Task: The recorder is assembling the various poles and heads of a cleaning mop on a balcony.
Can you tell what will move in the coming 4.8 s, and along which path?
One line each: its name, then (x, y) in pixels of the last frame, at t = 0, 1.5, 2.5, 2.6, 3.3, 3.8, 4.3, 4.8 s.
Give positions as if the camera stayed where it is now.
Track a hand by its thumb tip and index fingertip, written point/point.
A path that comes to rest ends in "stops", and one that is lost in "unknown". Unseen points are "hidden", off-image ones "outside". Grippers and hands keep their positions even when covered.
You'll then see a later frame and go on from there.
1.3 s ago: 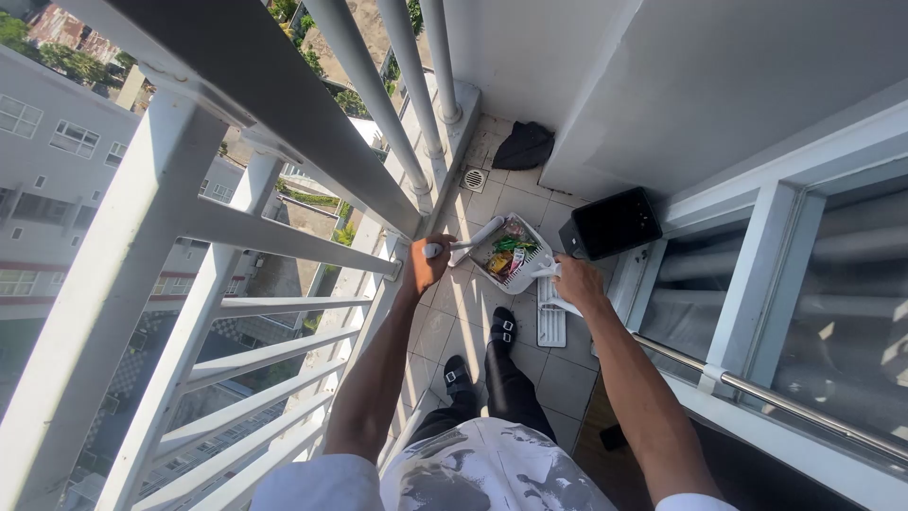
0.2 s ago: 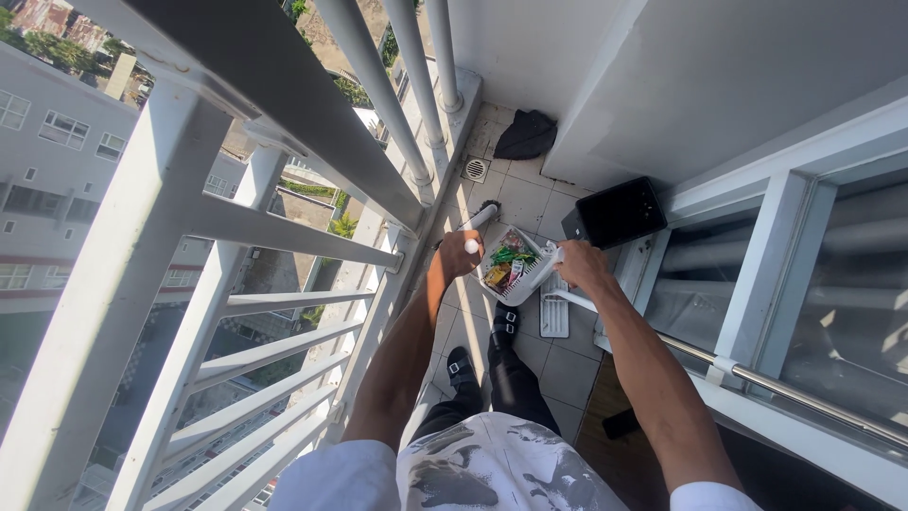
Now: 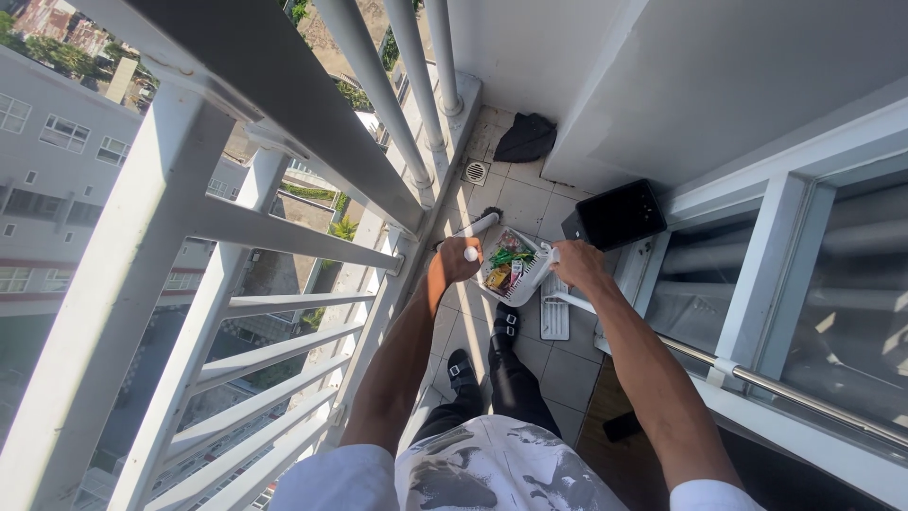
grey long-handled broom: (475, 231) (469, 253) (475, 244) (479, 234) (481, 263) (475, 249) (482, 274) (490, 279)
white long-handled dustpan: (518, 271) (515, 276) (518, 281) (519, 281) (518, 284) (520, 290) (526, 308) (560, 340)
left hand: (479, 254)/(479, 254) (454, 243)/(459, 241) (463, 239)/(465, 241) (474, 239)/(475, 239) (465, 262)/(469, 264) (477, 261)/(475, 258) (473, 271)/(476, 271) (489, 258)/(491, 256)
right hand: (550, 268)/(550, 248) (555, 274)/(556, 255) (562, 281)/(565, 260) (563, 281)/(567, 261) (559, 283)/(562, 263) (565, 298)/(568, 281) (603, 323)/(614, 305) (704, 336)/(732, 318)

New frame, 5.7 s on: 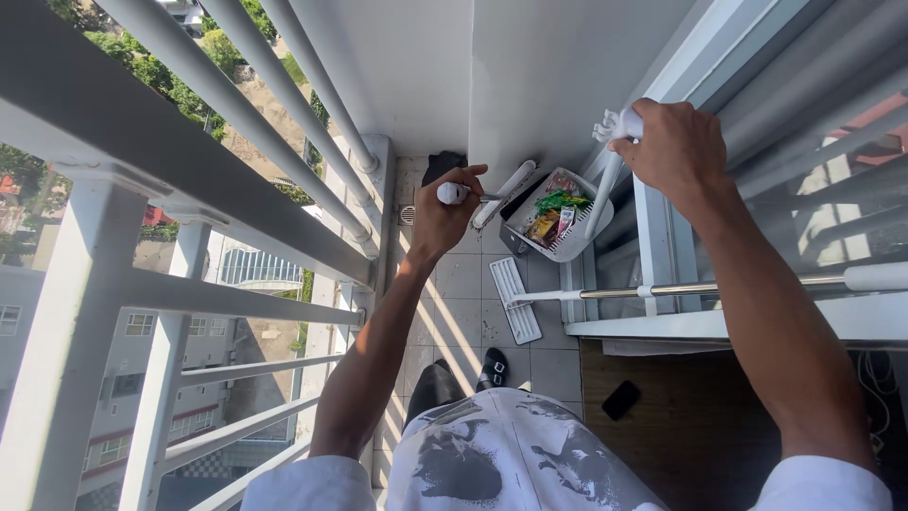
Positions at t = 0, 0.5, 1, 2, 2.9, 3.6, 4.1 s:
grey long-handled broom: (487, 197) (468, 149) (462, 128) (462, 113) (460, 105) (448, 100) (455, 128)
white long-handled dustpan: (565, 219) (542, 179) (529, 163) (539, 162) (536, 167) stops
left hand: (475, 196)/(476, 192) (459, 150)/(459, 148) (457, 139)/(456, 137) (441, 98)/(438, 98) (440, 100)/(439, 100) (415, 97)/(409, 91) (425, 122)/(420, 121)
right hand: (613, 148)/(636, 130) (560, 107)/(581, 95) (521, 86)/(537, 73) (534, 86)/(550, 76) (531, 79)/(535, 75) stops

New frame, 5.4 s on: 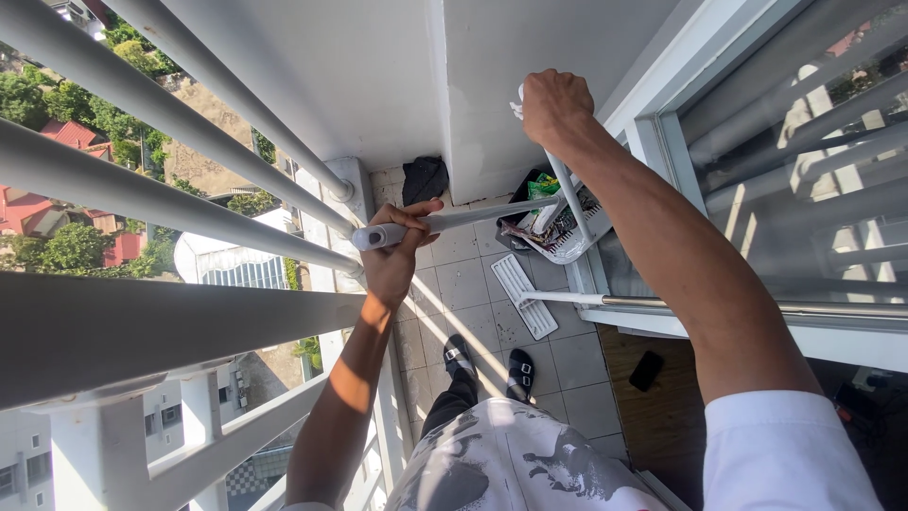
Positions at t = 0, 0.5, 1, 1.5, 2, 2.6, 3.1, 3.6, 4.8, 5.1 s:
grey long-handled broom: (461, 219) (462, 233) (500, 235) (532, 239) (529, 242) (500, 228) (515, 241) (521, 230) (495, 217) (486, 219)
white long-handled dustpan: (565, 227) (573, 224) (570, 223) (569, 224) (574, 226) (567, 230) (566, 227) (572, 236) (572, 232) (583, 228)
left hand: (422, 226)/(418, 225) (411, 247)/(413, 247) (485, 250)/(484, 243) (518, 293)/(527, 286) (515, 299)/(523, 297) (486, 249)/(486, 252) (511, 288)/(511, 287) (512, 274)/(510, 273) (476, 226)/(475, 228) (453, 228)/(453, 231)
right hand: (536, 122)/(546, 116) (553, 125)/(560, 120) (552, 129)/(557, 126) (559, 135)/(561, 133) (564, 136)/(565, 133) (553, 134)/(554, 131) (541, 130)/(549, 127) (542, 134)/(547, 130) (541, 130)/(550, 127) (563, 128)/(567, 122)

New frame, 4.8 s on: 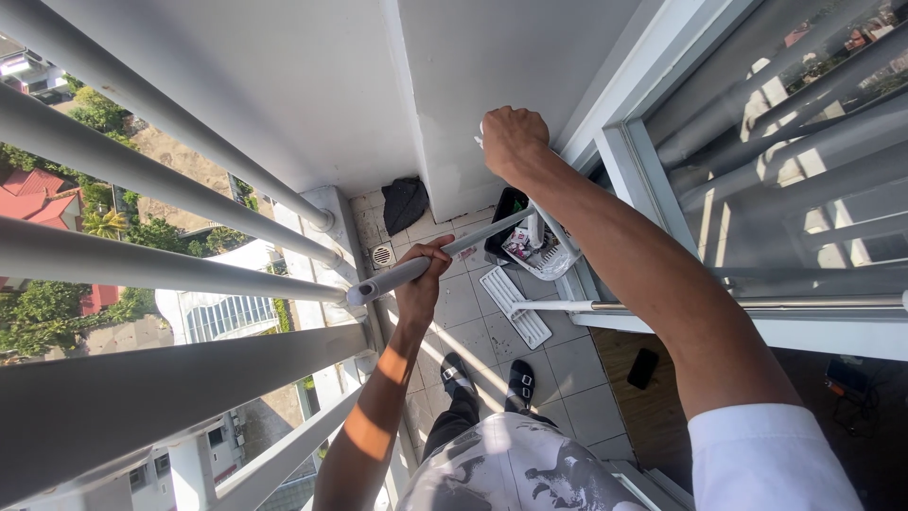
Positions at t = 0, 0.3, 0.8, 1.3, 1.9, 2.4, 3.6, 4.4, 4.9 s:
grey long-handled broom: (464, 243) (456, 245) (466, 244) (461, 254) (472, 251) (468, 267) (452, 274) (486, 298) (485, 289)
white long-handled dustpan: (542, 248) (551, 244) (552, 244) (546, 246) (544, 245) (546, 247) (552, 236) (576, 255) (574, 243)
left hand: (446, 253)/(446, 256) (425, 258)/(425, 261) (445, 262)/(445, 263) (441, 276)/(440, 281) (469, 283)/(469, 288) (454, 287)/(452, 293) (417, 292)/(418, 294) (453, 336)/(451, 335) (450, 294)/(452, 293)
right hand: (499, 153)/(507, 149) (519, 150)/(522, 144) (512, 155)/(518, 148) (513, 155)/(514, 146) (509, 155)/(513, 152) (521, 159)/(519, 148) (574, 195)/(572, 168) (603, 193)/(607, 158) (599, 212)/(597, 183)

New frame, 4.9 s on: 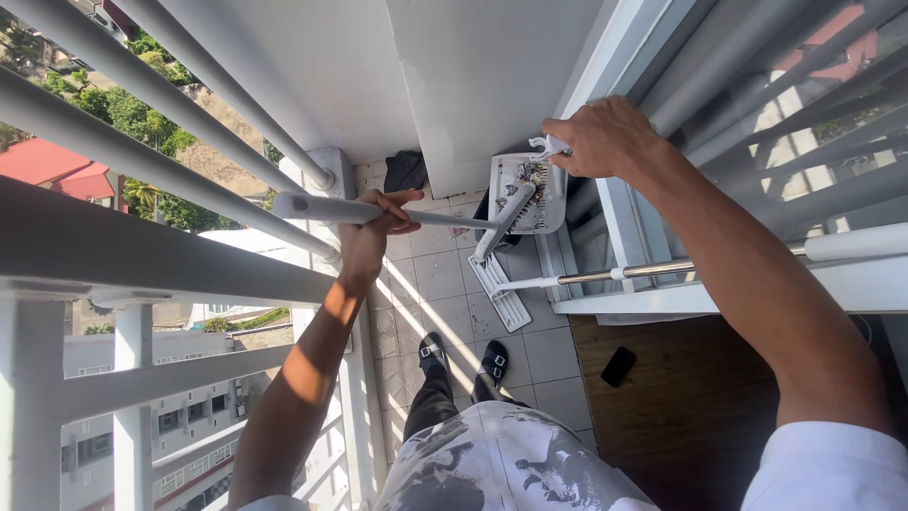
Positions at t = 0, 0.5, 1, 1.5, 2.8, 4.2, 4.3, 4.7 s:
grey long-handled broom: (433, 219) (460, 174) (455, 192) (466, 216) (475, 222) (497, 210) (497, 218) (503, 204)
white long-handled dustpan: (529, 194) (534, 188) (543, 214) (543, 221) (531, 221) (534, 206) (535, 205) (536, 214)
left hand: (399, 220)/(400, 217) (439, 156)/(443, 150) (435, 172)/(444, 166) (455, 213)/(461, 209) (465, 216)/(468, 217) (494, 228)/(500, 224) (498, 230)/(503, 225) (503, 215)/(505, 213)
right hand: (555, 165)/(558, 138) (559, 176)/(547, 152) (576, 177)/(564, 150) (569, 170)/(561, 143) (570, 164)/(567, 134) (576, 153)/(582, 120) (575, 154)/(582, 120) (582, 161)/(588, 129)

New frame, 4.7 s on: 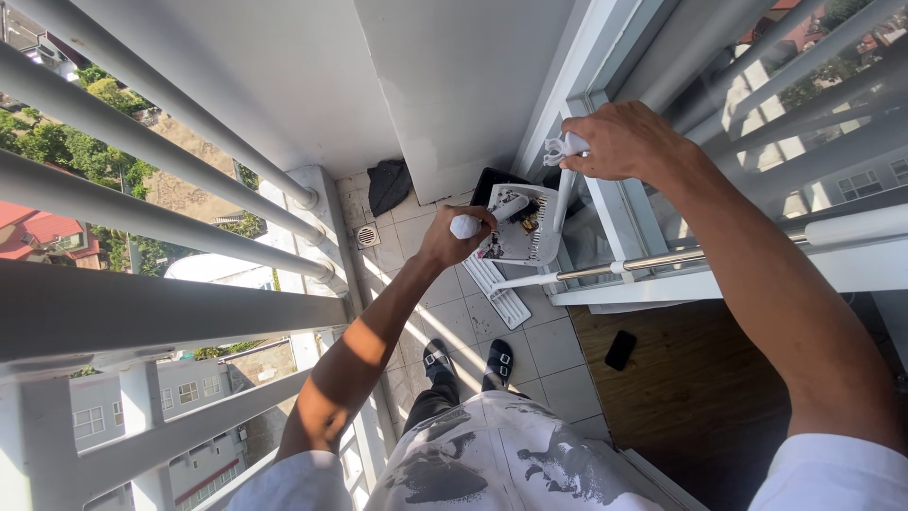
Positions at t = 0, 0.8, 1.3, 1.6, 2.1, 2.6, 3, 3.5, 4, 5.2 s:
grey long-handled broom: (491, 217) (440, 245) (401, 277) (421, 255) (462, 232) (472, 238) (469, 227) (433, 236) (403, 295) (384, 267)
white long-handled dustpan: (525, 224) (494, 265) (466, 313) (482, 291) (519, 241) (526, 251) (523, 260) (488, 289) (474, 355) (443, 346)
left hand: (492, 228)/(494, 225) (438, 239)/(440, 236) (392, 266)/(397, 264) (412, 251)/(416, 252) (453, 238)/(458, 238) (472, 263)/(475, 260) (468, 255)/(471, 253) (426, 250)/(427, 250) (399, 288)/(401, 277) (380, 281)/(383, 279)
right hand: (565, 168)/(569, 134) (572, 208)/(593, 172) (582, 274)/(607, 263) (590, 260)/(616, 247) (591, 213)/(619, 209) (585, 219)/(610, 214) (592, 232)/(622, 218) (610, 300)/(640, 301) (575, 386)/(602, 379) (485, 408)/(501, 403)

